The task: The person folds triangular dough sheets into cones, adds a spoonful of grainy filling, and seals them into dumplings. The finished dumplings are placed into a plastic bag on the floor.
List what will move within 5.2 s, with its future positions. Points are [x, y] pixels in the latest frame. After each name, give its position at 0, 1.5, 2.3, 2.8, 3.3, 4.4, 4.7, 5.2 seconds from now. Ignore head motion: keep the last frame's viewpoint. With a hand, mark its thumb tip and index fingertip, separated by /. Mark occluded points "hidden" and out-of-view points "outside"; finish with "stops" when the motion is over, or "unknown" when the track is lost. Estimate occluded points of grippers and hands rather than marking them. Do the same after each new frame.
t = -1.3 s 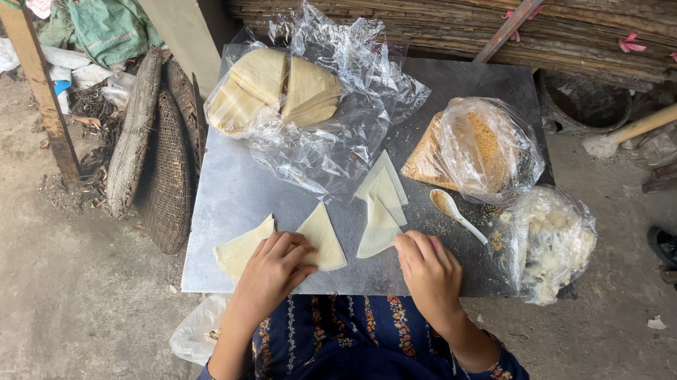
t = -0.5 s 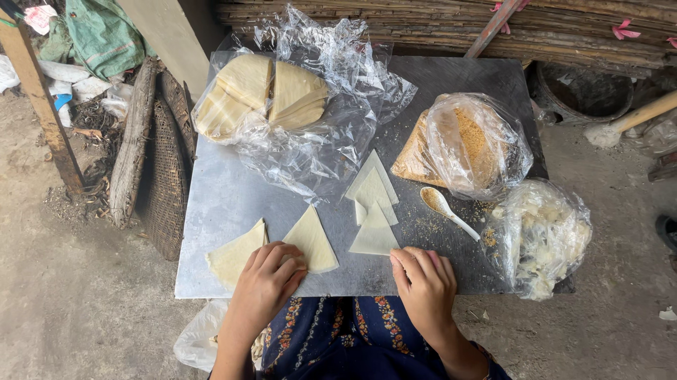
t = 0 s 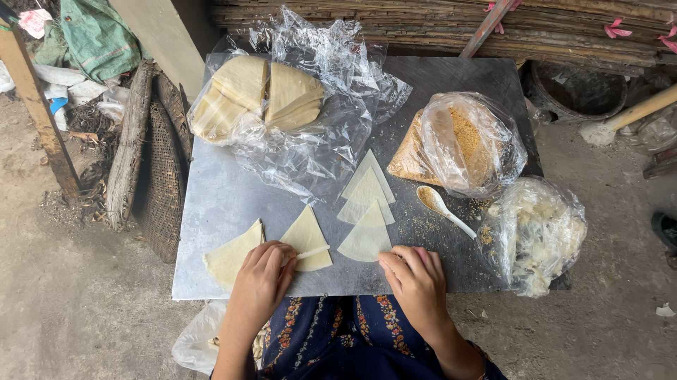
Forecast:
thin triangular dough sheet: [306, 236] [336, 255] [374, 261] [374, 260] [377, 250] stops
thin triangular dough sheet: hidden [306, 236] [306, 236] [306, 236] [306, 236] [306, 236] [306, 234] [360, 264]
left hand: [294, 262]/[289, 254] [327, 279]/[321, 271] [326, 273]/[323, 263] [315, 274]/[313, 261] [310, 270]/[307, 259] [313, 268]/[310, 261] [311, 263]/[306, 256] [375, 299]/[369, 283]
right hand: [381, 264]/[383, 252] [347, 283]/[346, 267] [397, 279]/[401, 270] [388, 284]/[392, 273] [405, 285]/[395, 273] [401, 290]/[395, 282] [401, 290]/[396, 282] [381, 289]/[382, 282]

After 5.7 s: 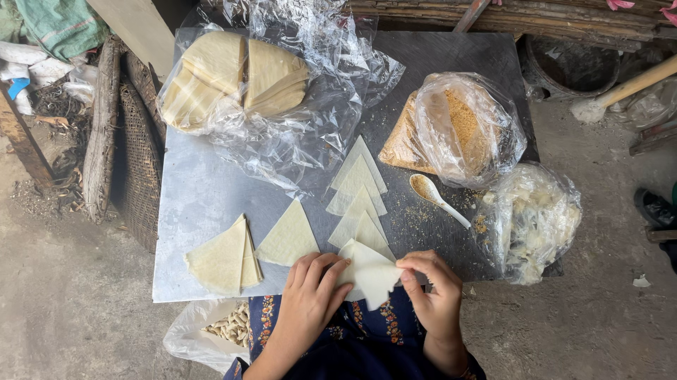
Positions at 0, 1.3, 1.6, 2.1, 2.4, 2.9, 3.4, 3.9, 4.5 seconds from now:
thin triangular dough sheet: [371, 273] [365, 260] [365, 260] [361, 275] [361, 266] [365, 270] stops
left hand: [350, 286]/[345, 260] [358, 297]/[350, 274] [350, 288]/[347, 280] [363, 302]/[358, 277] [347, 287]/[343, 280] [354, 299]/[355, 294] [362, 302]/[353, 284] [334, 275]/[336, 264] [335, 265]/[336, 253]
right hand: [401, 268]/[402, 262] [389, 273]/[390, 266] [388, 286]/[389, 279] [376, 291]/[376, 286] [373, 288]/[375, 284] [396, 289]/[391, 284] [539, 289]/[537, 251] [554, 261]/[537, 224] [534, 240]/[520, 221]

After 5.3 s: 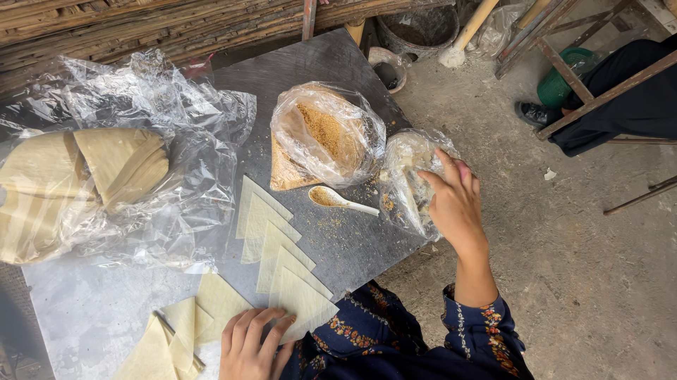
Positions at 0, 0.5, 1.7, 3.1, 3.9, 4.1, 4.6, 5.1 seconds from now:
left hand: [294, 342]/[289, 319] [289, 334]/[281, 324] [291, 320]/[258, 286] [291, 320]/[255, 286] [289, 320]/[261, 292] [289, 321]/[264, 299] [291, 321]/[265, 300] [283, 298]/[248, 265]
right hand: [442, 195]/[422, 176] [415, 216]/[394, 214] [320, 259]/[276, 256] [317, 276]/[273, 292] [325, 284]/[272, 300] [322, 278]/[270, 288] [306, 237]/[259, 232] [296, 240]/[254, 222]

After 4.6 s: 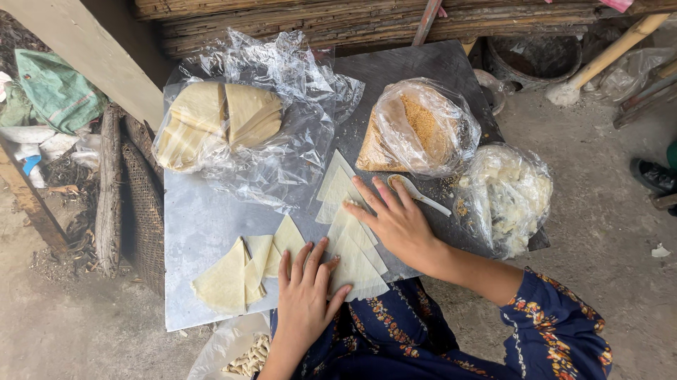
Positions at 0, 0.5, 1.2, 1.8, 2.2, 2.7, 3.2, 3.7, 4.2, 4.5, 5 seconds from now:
left hand: [350, 285]/[333, 260] [348, 263]/[327, 225] [340, 250]/[322, 223] [337, 249]/[321, 223] [336, 250]/[321, 223] [335, 250]/[320, 222] [334, 249]/[320, 223] [335, 234]/[323, 228] [330, 237]/[325, 227] stops
right hand: [380, 218]/[343, 201] [370, 219]/[340, 193] [343, 216]/[336, 182] [364, 214]/[335, 189] [374, 198]/[345, 177] [377, 203]/[347, 184] [379, 194]/[346, 171] [364, 185]/[336, 162] [376, 180]/[342, 158] [365, 200]/[330, 182] [371, 202]/[338, 183]

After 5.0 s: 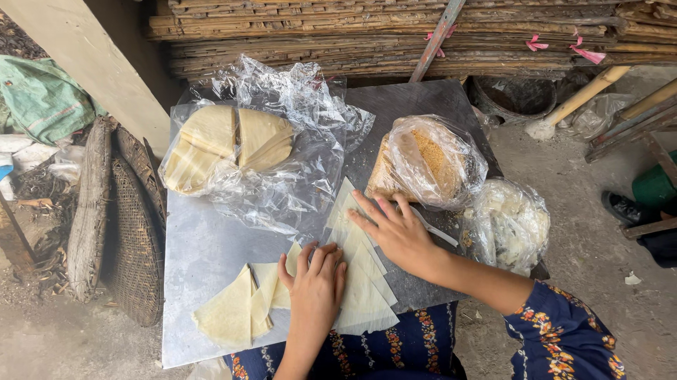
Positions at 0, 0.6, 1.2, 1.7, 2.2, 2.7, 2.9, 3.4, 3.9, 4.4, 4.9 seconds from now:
left hand: [343, 265]/[339, 252] [342, 266]/[339, 253] [341, 266]/[337, 252] [343, 267]/[339, 253] [343, 266]/[340, 254] [344, 268]/[340, 253] [344, 267]/[340, 255] [344, 269]/[340, 257] [344, 276]/[342, 266] [360, 345]/[356, 316] [352, 337]/[356, 318]
right hand: [383, 229]/[351, 209] [379, 226]/[345, 204] [371, 212]/[350, 184] [378, 210]/[353, 187] [375, 203]/[348, 184] [376, 214]/[353, 192] [380, 198]/[352, 180] [375, 198]/[351, 173] [479, 293]/[455, 253] [480, 303]/[503, 269] [502, 297]/[508, 282]

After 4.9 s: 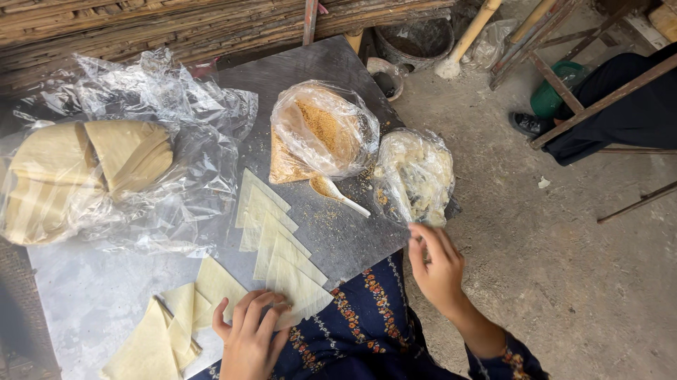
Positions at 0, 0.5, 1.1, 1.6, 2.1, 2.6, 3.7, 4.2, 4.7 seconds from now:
white soup spoon: [336, 194] [348, 188] [323, 113] [337, 136] [356, 158] [309, 289] [326, 239] stops
left hand: [286, 328]/[283, 309] [288, 323]/[279, 310] [289, 326]/[283, 319] [287, 327]/[282, 322] [286, 328]/[284, 317] [286, 328]/[282, 318] [291, 324]/[281, 306] [289, 326]/[287, 315] [282, 310]/[277, 304]
right hand: [415, 242]/[416, 227] [366, 196]/[365, 185] [352, 114]/[336, 106] [356, 133]/[344, 135] [398, 153]/[385, 151] [344, 279]/[335, 277] [356, 249]/[355, 238] [317, 316]/[307, 300] [291, 302]/[289, 293]

